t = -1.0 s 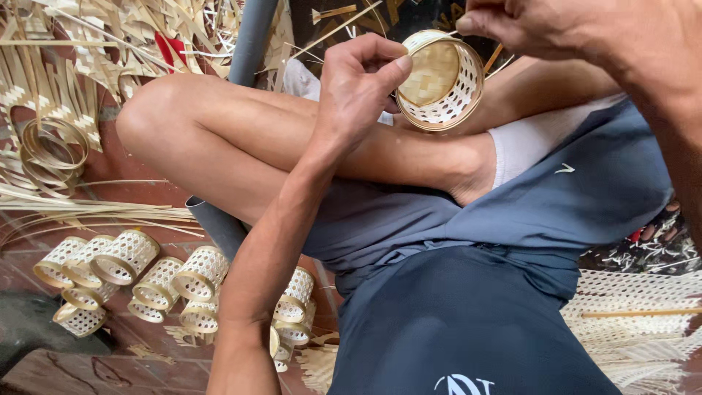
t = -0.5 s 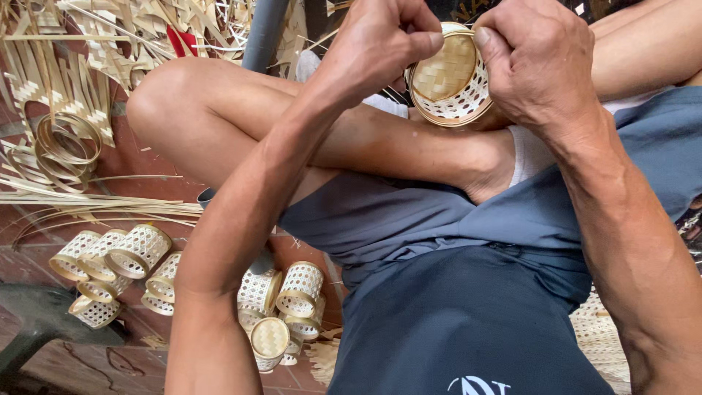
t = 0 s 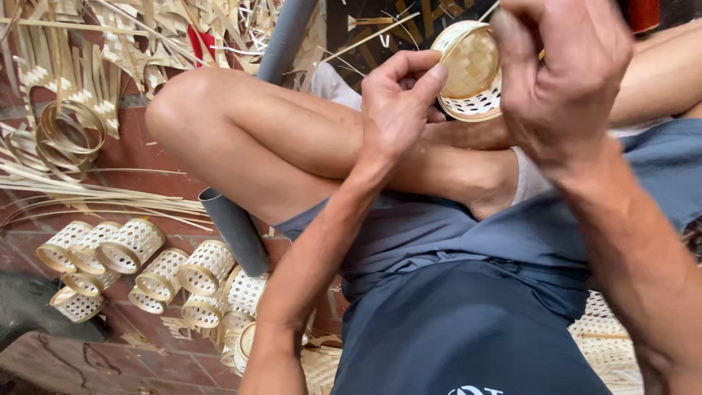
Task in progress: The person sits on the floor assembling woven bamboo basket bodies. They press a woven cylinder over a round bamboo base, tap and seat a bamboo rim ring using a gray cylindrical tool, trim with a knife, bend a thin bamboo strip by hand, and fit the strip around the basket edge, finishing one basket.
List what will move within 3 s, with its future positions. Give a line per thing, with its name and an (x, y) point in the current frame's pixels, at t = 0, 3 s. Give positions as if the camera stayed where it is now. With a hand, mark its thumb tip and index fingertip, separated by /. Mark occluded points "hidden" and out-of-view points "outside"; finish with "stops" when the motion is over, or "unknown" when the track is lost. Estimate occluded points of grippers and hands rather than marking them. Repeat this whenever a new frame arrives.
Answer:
small round woven bamboo basket: (472, 71) (498, 93)
left hand: (442, 66)/(443, 57) (457, 86)/(460, 67)

